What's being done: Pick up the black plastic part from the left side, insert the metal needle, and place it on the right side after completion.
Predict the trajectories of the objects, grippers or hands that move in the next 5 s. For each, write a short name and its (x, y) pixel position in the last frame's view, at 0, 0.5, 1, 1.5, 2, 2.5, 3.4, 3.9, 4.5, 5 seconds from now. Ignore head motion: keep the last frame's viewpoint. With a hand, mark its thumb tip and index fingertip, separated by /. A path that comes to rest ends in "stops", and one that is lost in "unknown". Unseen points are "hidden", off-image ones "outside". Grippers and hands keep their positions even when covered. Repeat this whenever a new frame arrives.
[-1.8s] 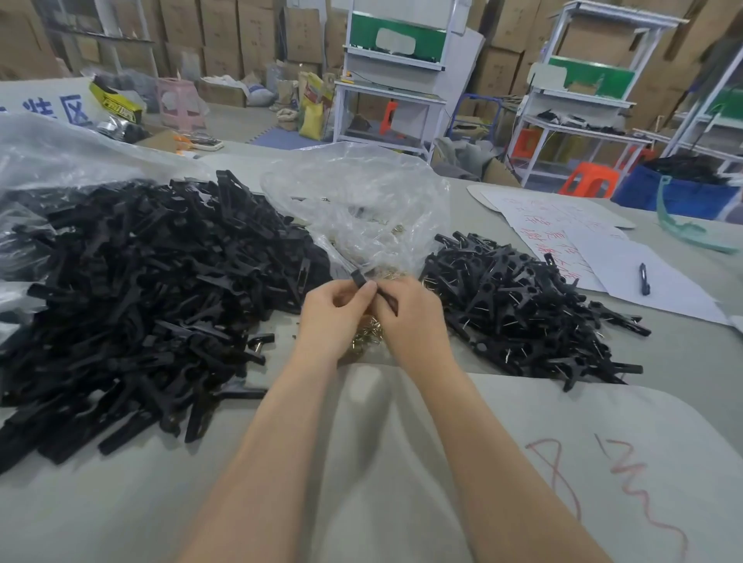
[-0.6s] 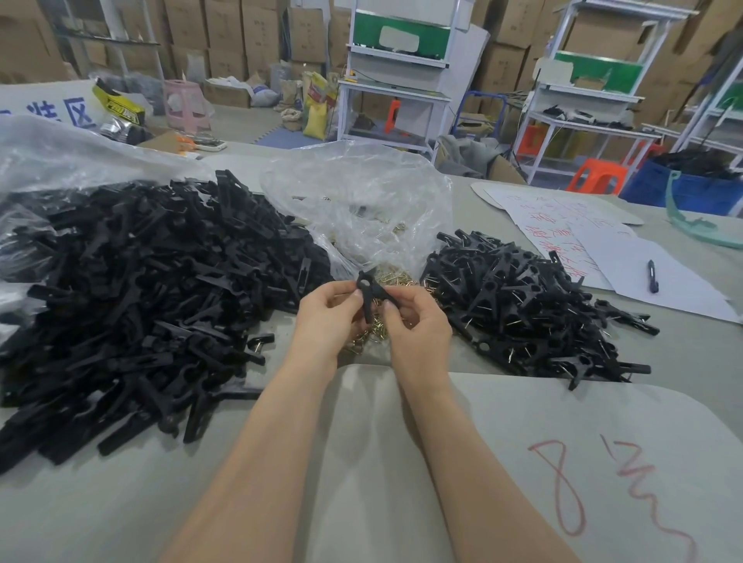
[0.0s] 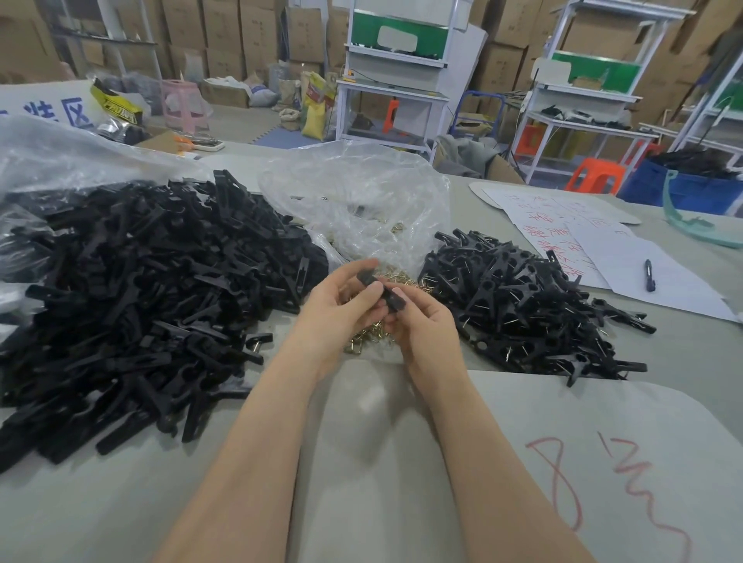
black plastic clip: (382, 291) (374, 274) (314, 262) (366, 271) (396, 296) (391, 299) (402, 308) (404, 310) (418, 312) (411, 320)
small metal spring: hidden hidden hidden (409, 292) (416, 287) (418, 289) (418, 299) (419, 301) (431, 307) hidden
left hand: (378, 287)/(383, 267) (362, 280)/(364, 278) (305, 262)/(317, 270) (360, 280)/(368, 280) (398, 310)/(400, 292) (392, 314)/(386, 300) (397, 319)/(391, 305) (401, 322)/(394, 307) (419, 328)/(414, 311) (409, 335)/(422, 308)
right hand: (387, 294)/(378, 286) (402, 284)/(401, 284) (357, 310)/(353, 301) (419, 290)/(412, 285) (417, 282)/(415, 281) (425, 285)/(424, 277) (422, 297)/(421, 297) (425, 300)/(421, 299) (425, 298)/(389, 326) (414, 309)/(390, 323)

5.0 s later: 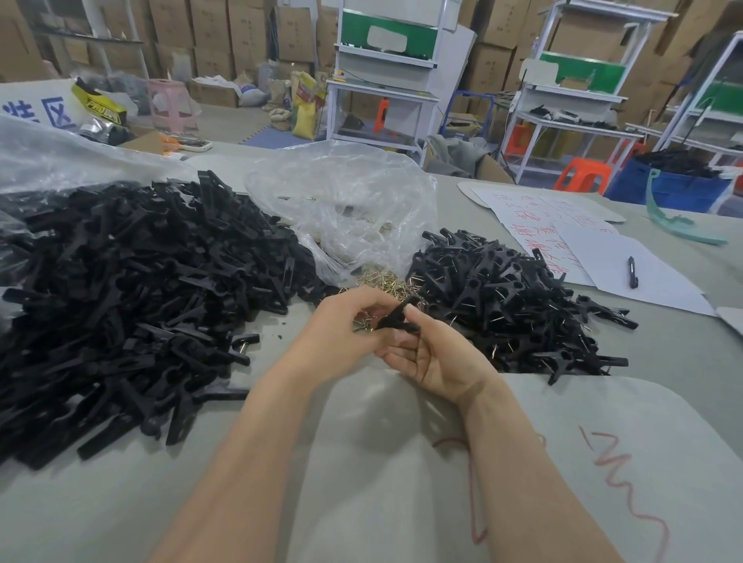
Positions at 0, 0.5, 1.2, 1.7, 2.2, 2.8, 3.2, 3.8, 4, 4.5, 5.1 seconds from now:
black plastic clip: hidden hidden hidden hidden (311, 271) (217, 261) (236, 256) (362, 297) (364, 299) (364, 293) (375, 289)
left hand: (395, 333)/(407, 307) (400, 326)/(398, 306) (253, 282)/(257, 264) (245, 283)/(246, 264) (311, 269)/(313, 267) (214, 261)/(215, 257) (233, 255)/(235, 252) (354, 299)/(359, 288) (356, 301)/(363, 289) (358, 297)/(360, 286) (369, 298)/(373, 285)
right hand: (400, 308)/(376, 322) (404, 293)/(374, 323) (326, 295)/(314, 281) (301, 312)/(291, 307) (318, 286)/(321, 254) (280, 286)/(299, 242) (286, 292)/(286, 279) (376, 299)/(365, 281) (372, 300)/(364, 283) (384, 285)/(380, 283) (388, 277)/(380, 289)

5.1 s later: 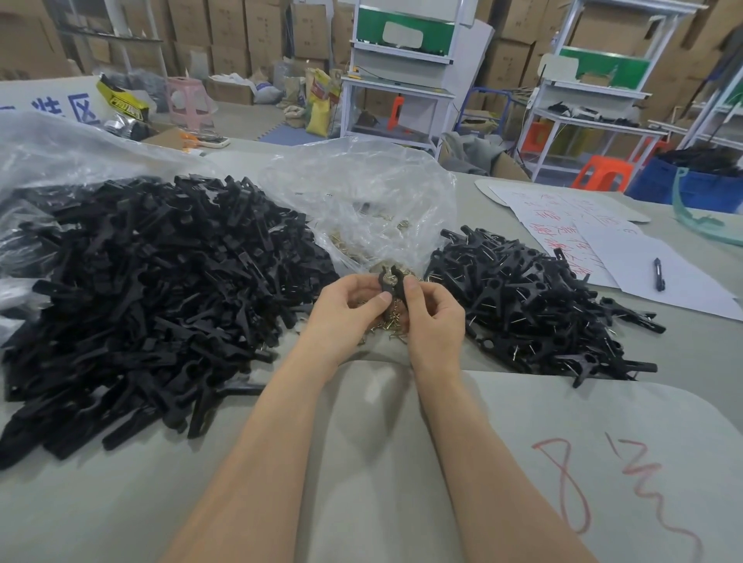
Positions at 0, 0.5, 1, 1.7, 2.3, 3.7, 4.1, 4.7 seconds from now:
black plastic clip: (394, 288) (385, 285) (372, 277) (313, 259) (335, 263) (384, 288) stops
small metal spring: hidden hidden hidden (393, 291) (406, 273) (420, 274) (414, 271) (397, 280)
left hand: (388, 296)/(392, 284) (381, 287)/(383, 282) (363, 264)/(365, 267) (309, 257)/(318, 257) (333, 264)/(347, 268) (387, 297)/(384, 282) (384, 300)/(383, 285) (379, 296)/(376, 280)
right hand: (407, 275)/(399, 287) (400, 285)/(387, 281) (394, 278)/(391, 283) (396, 297)/(390, 284) (410, 276)/(407, 275) (433, 260)/(429, 260) (416, 265)/(413, 260) (407, 268)/(405, 272)

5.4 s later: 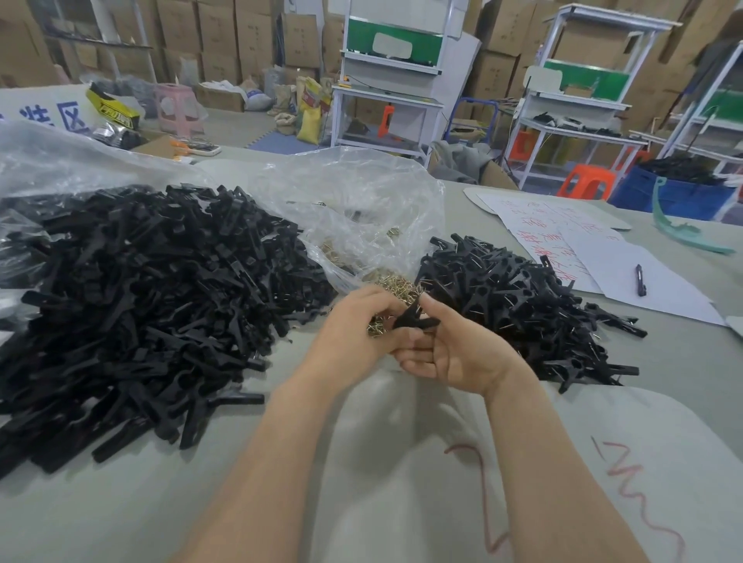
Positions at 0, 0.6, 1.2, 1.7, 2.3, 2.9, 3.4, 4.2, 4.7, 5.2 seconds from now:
black plastic clip: (410, 318) (409, 332) (432, 270) hidden hidden hidden hidden hidden hidden hidden
left hand: (411, 332)/(403, 319) (418, 341)/(421, 315) (393, 305)/(381, 267) (292, 284)/(303, 265) (320, 310)/(327, 305) (359, 290)/(377, 300) (368, 311)/(385, 292) (369, 299)/(370, 281) stops
right hand: (411, 300)/(384, 329) (412, 316)/(388, 333) (421, 265)/(430, 261) (343, 307)/(349, 297) (421, 285)/(413, 309) (368, 306)/(369, 296) (385, 301)/(400, 294) (388, 303)/(384, 294) stops

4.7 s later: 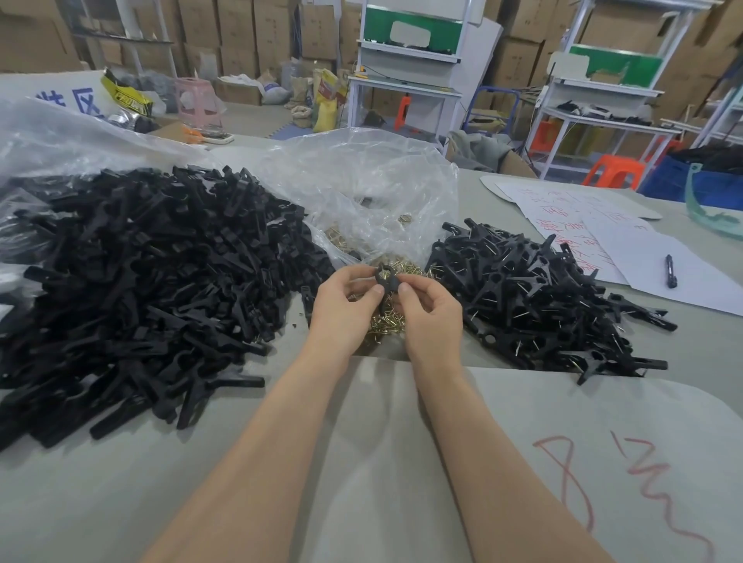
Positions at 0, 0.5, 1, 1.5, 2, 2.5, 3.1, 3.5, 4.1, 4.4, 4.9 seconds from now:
black plastic clip: (388, 283) (387, 282) (385, 284) (383, 276) (346, 258) (350, 263) (362, 263) (366, 263) (381, 282) (390, 287) (396, 288)
left hand: (380, 286)/(378, 268) (377, 288)/(376, 270) (379, 288)/(379, 272) (373, 268)/(373, 264) (342, 262)/(347, 261) (348, 266)/(359, 268) (360, 272)/(367, 273) (365, 275)/(369, 273) (385, 291)/(375, 278) (391, 298)/(387, 281) (394, 299)/(390, 283)
right hand: (401, 287)/(394, 275) (398, 288)/(392, 276) (397, 289)/(391, 279) (407, 278)/(405, 272) (397, 297)/(400, 309) (407, 286)/(409, 292) (423, 285)/(422, 274) (418, 287)/(416, 289) (430, 272)/(423, 270) (417, 273)/(411, 278) (412, 277)/(406, 283)

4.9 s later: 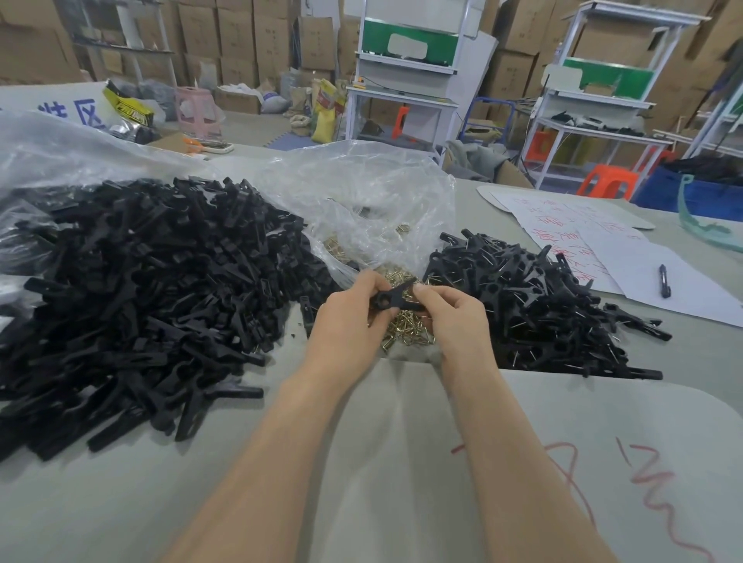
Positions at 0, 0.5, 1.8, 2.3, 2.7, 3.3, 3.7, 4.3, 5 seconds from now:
black plastic clip: (395, 298) (394, 298) (421, 298) (411, 313) (404, 301) hidden hidden hidden hidden
small metal spring: (410, 291) (411, 292) (437, 293) hidden hidden hidden hidden hidden hidden
black plastic clip: hidden hidden hidden hidden hidden hidden (325, 275) (372, 289) (383, 299)
left hand: (393, 309)/(389, 293) (392, 307)/(389, 292) (422, 310)/(420, 292) (422, 326)/(432, 299) (407, 315)/(400, 288) (311, 307)/(314, 297) (338, 273)/(329, 256) (383, 291)/(382, 316) (385, 291)/(394, 304)
right hand: (411, 287)/(404, 293) (415, 289)/(412, 295) (444, 269)/(394, 288) (415, 294)/(388, 306) (412, 286)/(411, 302) (332, 319)/(328, 311) (371, 290)/(367, 285) (389, 302)/(388, 295) (403, 305)/(392, 294)

